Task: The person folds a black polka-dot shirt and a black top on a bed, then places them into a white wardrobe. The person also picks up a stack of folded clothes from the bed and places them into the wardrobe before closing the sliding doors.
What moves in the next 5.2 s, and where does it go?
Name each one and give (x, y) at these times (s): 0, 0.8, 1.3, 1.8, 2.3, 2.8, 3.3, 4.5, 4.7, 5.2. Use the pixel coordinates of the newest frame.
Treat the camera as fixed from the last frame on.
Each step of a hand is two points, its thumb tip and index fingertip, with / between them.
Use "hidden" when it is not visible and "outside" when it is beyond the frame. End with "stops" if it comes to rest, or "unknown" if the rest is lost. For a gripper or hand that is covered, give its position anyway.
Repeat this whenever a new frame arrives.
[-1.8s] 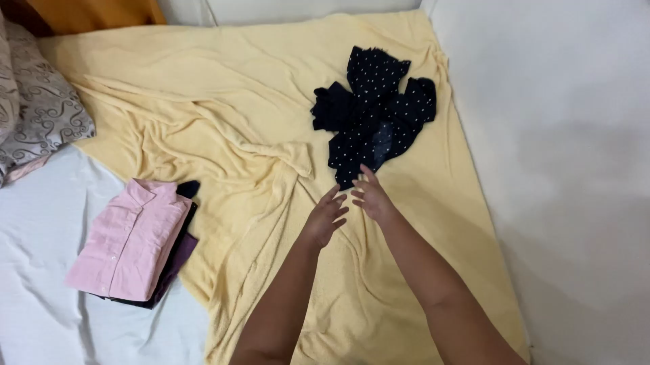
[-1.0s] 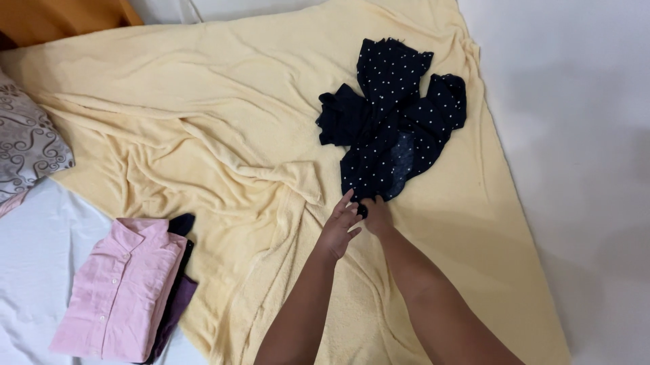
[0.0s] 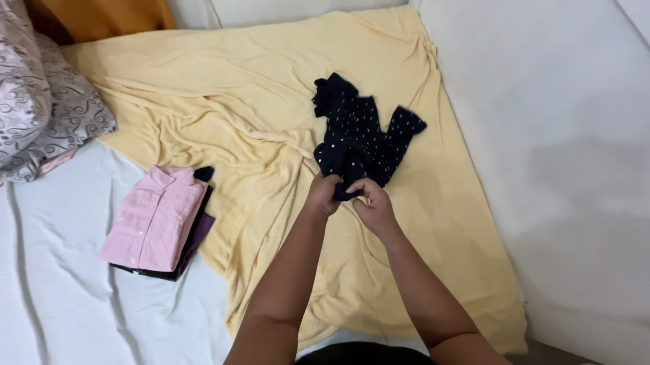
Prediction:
black polka-dot shirt: (366, 147) (259, 313) (252, 338) (263, 358) (241, 356) (231, 311) (163, 307) (101, 312) (101, 301) (202, 225)
left hand: (341, 179)/(344, 164) (251, 283)/(259, 267) (245, 297)/(252, 281) (244, 277)/(242, 280) (194, 277)/(187, 275) (160, 248)/(165, 252) (137, 258)/(126, 233) (111, 267)/(142, 269) (74, 270)/(114, 259) (133, 176)/(147, 168)
right hand: (355, 200)/(351, 191) (273, 281)/(274, 262) (283, 288)/(286, 262) (310, 319)/(319, 295) (323, 317)/(328, 300) (322, 255)/(327, 262) (212, 243)/(213, 239) (175, 304)/(201, 272) (196, 297)/(208, 281) (330, 196)/(322, 189)

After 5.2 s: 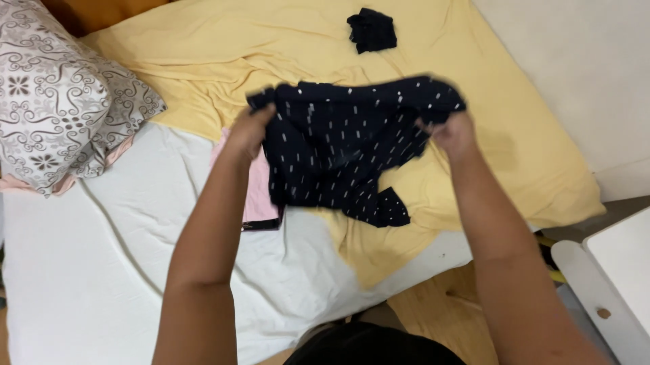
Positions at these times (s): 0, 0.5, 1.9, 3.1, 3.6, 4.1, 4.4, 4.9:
black polka-dot shirt: (345, 142) (389, 36) (376, 135) (364, 128) (364, 128) (364, 128) (371, 135) (373, 146)
left hand: (276, 106)/(279, 100) (286, 78)/(294, 61) (326, 227)/(320, 211) (350, 191)/(322, 179) (335, 153)/(331, 144) (316, 119)/(311, 108) (324, 123)/(307, 115) (327, 135)/(322, 132)
right hand: (446, 94)/(436, 90) (524, 45)/(524, 26) (440, 202)/(430, 181) (387, 214)/(377, 196) (373, 185)/(378, 188) (394, 103)/(384, 94) (387, 117)/(384, 91) (387, 122)/(394, 107)

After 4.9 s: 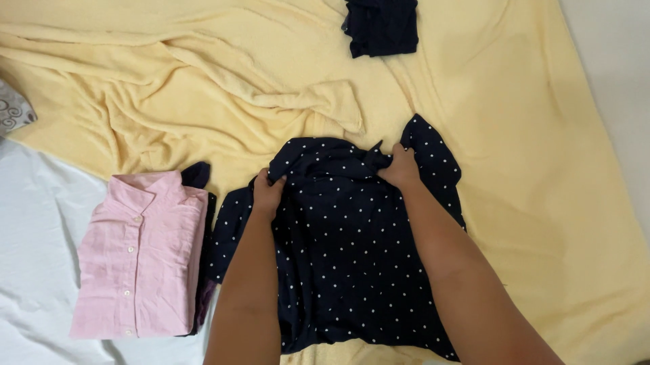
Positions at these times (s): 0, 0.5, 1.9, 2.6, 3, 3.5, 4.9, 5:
black polka-dot shirt: (343, 245) (349, 262) (356, 256) (349, 276) (358, 264) (367, 255) (338, 257) (334, 247)
left hand: (286, 177)/(281, 170) (253, 176)/(245, 166) (302, 274)/(275, 249) (292, 326)/(286, 303) (286, 352)/(282, 308) (272, 318)/(281, 296) (277, 251)/(288, 237) (272, 253)/(284, 241)
right hand: (379, 174)/(394, 151) (433, 153)/(430, 141) (354, 262)/(356, 254) (307, 344)/(310, 300) (415, 314)/(420, 294) (472, 294)/(467, 288) (264, 227)/(264, 203) (269, 227)/(268, 197)

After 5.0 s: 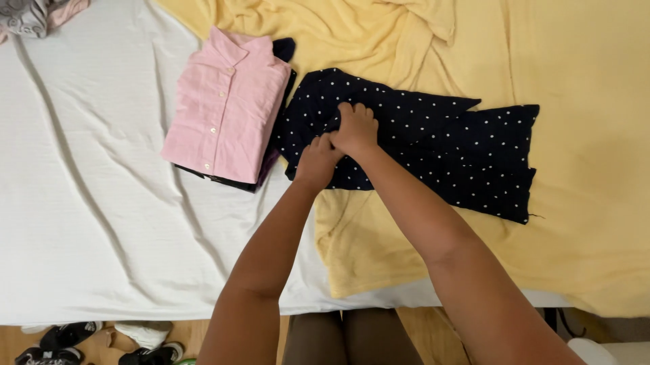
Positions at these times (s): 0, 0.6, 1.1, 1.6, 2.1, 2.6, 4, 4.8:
black polka-dot shirt: (408, 142) (403, 129) (418, 129) (411, 127) (404, 132) (394, 137) (409, 140) (410, 146)
left hand: (332, 156)/(345, 148) (311, 154)/(317, 139) (317, 139)/(323, 132) (313, 138)/(319, 135) (328, 141)/(324, 133) (327, 135)/(321, 92) (351, 130)/(357, 104) (428, 184)/(430, 139)
right hand: (332, 132)/(338, 103) (425, 119)/(421, 104) (452, 160)/(448, 154) (514, 162)/(514, 159) (437, 107)/(444, 110) (412, 91)/(405, 76) (497, 164)/(497, 165) (504, 148)/(505, 147)

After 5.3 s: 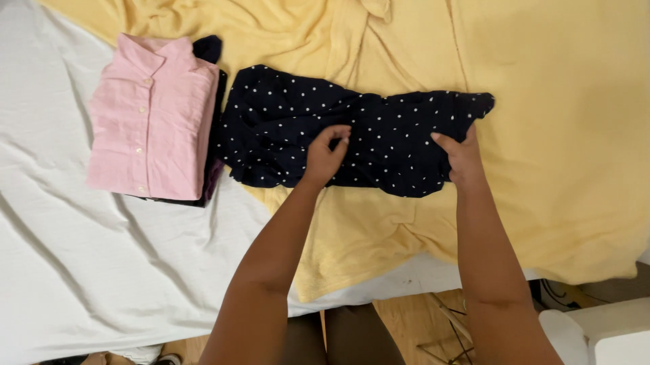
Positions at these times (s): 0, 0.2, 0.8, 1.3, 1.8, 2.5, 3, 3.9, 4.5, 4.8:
black polka-dot shirt: (350, 137) (313, 132) (245, 123) (260, 120) (255, 115) (269, 126) (261, 130) (254, 124) (243, 132) (168, 146)
left hand: (347, 139)/(348, 128) (275, 123)/(282, 113) (195, 124)/(206, 120) (225, 117)/(224, 91) (212, 120)/(183, 83) (253, 87)/(253, 83) (200, 97)/(200, 96) (259, 166)/(247, 137) (217, 132)/(233, 112) (158, 143)/(185, 140)
right hand: (433, 135)/(448, 112) (349, 126)/(378, 85) (217, 138)/(207, 123) (313, 122)/(303, 94) (326, 111)/(323, 100) (327, 111)/(330, 107) (336, 102)/(342, 109) (300, 143)/(314, 122) (265, 125)/(281, 103) (160, 192)/(139, 162)

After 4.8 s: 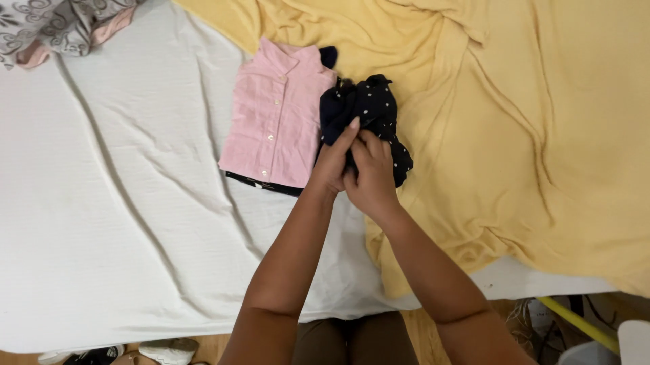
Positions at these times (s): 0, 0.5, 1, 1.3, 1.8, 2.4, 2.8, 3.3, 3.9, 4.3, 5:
black polka-dot shirt: (366, 124) (329, 138) (274, 90) (264, 106) (270, 100) (258, 88) (254, 86) (253, 93) (250, 96) stops
left hand: (355, 122)/(364, 123) (301, 136)/(318, 130) (238, 138)/(244, 128) (228, 148)/(244, 145) (213, 141)/(203, 130) (217, 115)/(209, 111) (217, 107)/(214, 107) (209, 134)/(206, 129) (240, 143)/(210, 123) (249, 152)/(222, 125) (381, 149)/(376, 118)
right hand: (351, 165)/(350, 134) (374, 164)/(328, 152) (311, 68)/(295, 63) (290, 100)/(286, 101) (288, 143)/(309, 129) (262, 118)/(275, 110) (216, 84)/(238, 70) (238, 56)/(243, 46) (252, 60)/(253, 43) (290, 123)/(291, 116) (406, 142)/(408, 135)

